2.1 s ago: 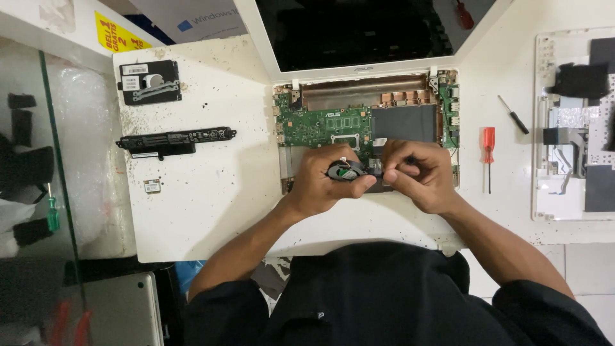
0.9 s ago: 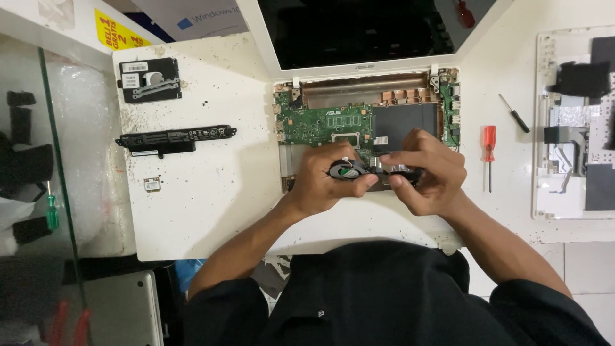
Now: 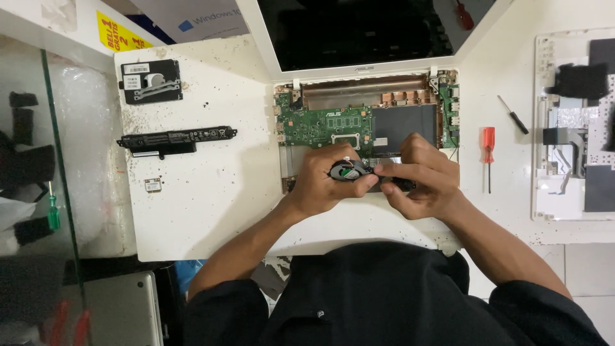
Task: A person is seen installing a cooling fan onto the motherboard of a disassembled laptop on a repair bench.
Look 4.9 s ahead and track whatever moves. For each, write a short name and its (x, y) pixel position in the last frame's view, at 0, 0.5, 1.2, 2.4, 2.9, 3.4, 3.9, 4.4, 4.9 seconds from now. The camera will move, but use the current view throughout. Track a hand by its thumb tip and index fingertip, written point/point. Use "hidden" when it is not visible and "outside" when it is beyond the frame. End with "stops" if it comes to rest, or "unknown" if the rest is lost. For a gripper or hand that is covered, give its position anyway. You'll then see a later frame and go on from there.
laptop cooling fan: (349, 171) (359, 151) (360, 132) (327, 119) (328, 120) (330, 120) (328, 122) (315, 124) (316, 131)
small black cleaning brush: (392, 177) (427, 141) (397, 153) (395, 144) (375, 163) (374, 187) (349, 172) (324, 160) hidden
left hand: (377, 174)/(358, 176) (350, 145)/(358, 150) (354, 141)/(339, 141) (326, 121)/(319, 113) (323, 125)/(315, 113) (325, 124)/(316, 114) (322, 128)/(314, 119) (308, 131)/(301, 120) (309, 135)/(304, 124)
right hand: (384, 182)/(376, 171) (438, 147)/(413, 139) (389, 157)/(401, 157) (390, 139)/(395, 136) (364, 171)/(371, 170) (357, 195)/(356, 192) (339, 189)/(339, 184) (325, 168)/(325, 168) (324, 168)/(326, 165)

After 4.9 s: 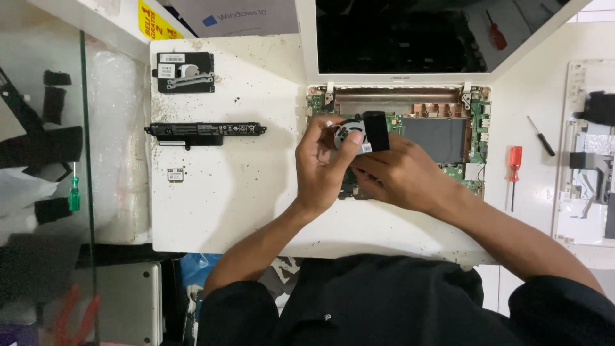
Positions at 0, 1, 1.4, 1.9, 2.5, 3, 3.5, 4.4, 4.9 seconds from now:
laptop cooling fan: (361, 134) (373, 140) (364, 156) (355, 173) (359, 180) (361, 197) (343, 205) (308, 167) (317, 169)
small black cleaning brush: hidden hidden hidden hidden hidden (353, 152) (354, 151) (338, 136) (331, 122)
left hand: (356, 137)/(349, 126) (367, 145)/(361, 137) (364, 154)/(361, 144) (352, 168)/(359, 164) (361, 171)/(368, 175) (363, 197)/(377, 193) (350, 199)/(353, 194) (304, 165)/(296, 183) (315, 168)/(304, 184)
right hand: (358, 172)/(359, 169) (361, 190)/(369, 190) (356, 176)/(384, 177) (347, 172)/(361, 168) (339, 156)/(349, 156) (342, 157)/(343, 147) (338, 149)/(344, 141) (319, 139)/(320, 132) (315, 119)/(308, 114)

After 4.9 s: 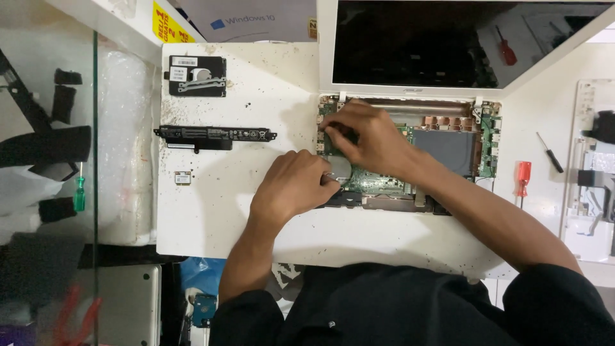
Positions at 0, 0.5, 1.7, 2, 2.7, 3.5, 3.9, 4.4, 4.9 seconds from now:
small black cleaning brush: (344, 133) (341, 114) (334, 110) (335, 109) hidden hidden hidden hidden hidden
right hand: (329, 130)/(321, 124) (327, 116)/(322, 111) (315, 102)/(315, 103) (319, 101)/(320, 99) (324, 109)/(327, 108) (319, 114)/(322, 115) (319, 118)/(322, 114) (323, 115)/(328, 113) (323, 115)/(323, 112)

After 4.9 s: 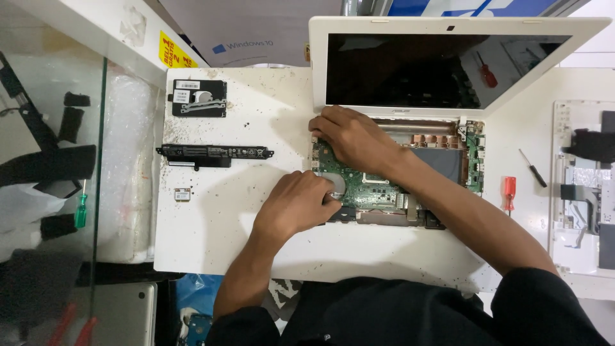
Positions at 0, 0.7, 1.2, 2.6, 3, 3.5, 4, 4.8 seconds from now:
laptop cooling fan: (332, 196) (330, 197) (329, 195) (323, 194) (319, 193) stops
small black cleaning brush: hidden hidden (326, 162) (337, 153) hidden hidden hidden hidden
left hand: (329, 198)/(318, 212) (328, 197)/(320, 211) (326, 197)/(318, 210) (321, 195)/(313, 209) (317, 194)/(309, 207) stops
right hand: (316, 133)/(317, 130) (317, 139)/(320, 140) (313, 151)/(313, 150) (314, 153)/(319, 155) (314, 159)/(315, 159) (312, 156)/(316, 159) (310, 161)/(308, 164) (313, 167)/(311, 170)

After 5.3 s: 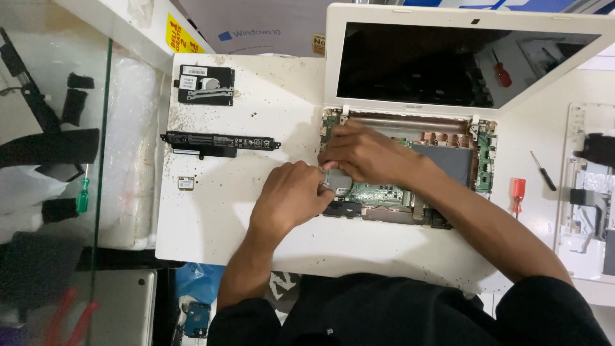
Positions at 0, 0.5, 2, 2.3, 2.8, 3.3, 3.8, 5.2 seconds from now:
laptop cooling fan: (323, 188) (322, 189) (304, 192) (303, 189) (307, 188) stops
left hand: (321, 190)/(312, 200) (321, 191)/(311, 203) (307, 180)/(297, 198) stops
right hand: (324, 169)/(325, 168) (322, 164)/(319, 165) (318, 228)/(318, 230) (318, 225)/(320, 227) (316, 233)/(324, 233) (315, 223)/(322, 220) (315, 213)/(322, 211) (320, 229)/(326, 231)

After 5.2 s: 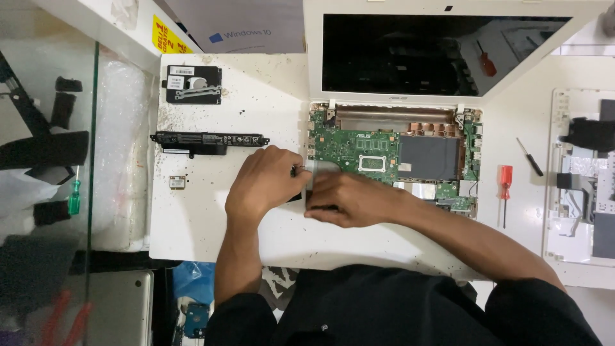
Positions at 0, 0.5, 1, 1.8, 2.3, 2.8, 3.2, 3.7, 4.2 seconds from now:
small black cleaning brush: (323, 207) (322, 209) (326, 198) (333, 195) (337, 193) (346, 173) stops
right hand: (306, 219)/(313, 221) (307, 221)/(317, 222) (302, 205)/(314, 205) (306, 205)/(319, 206) (319, 201)/(323, 200) (329, 176)/(332, 174) (327, 186)/(327, 184) (326, 182)/(327, 177) (322, 179)/(325, 174)

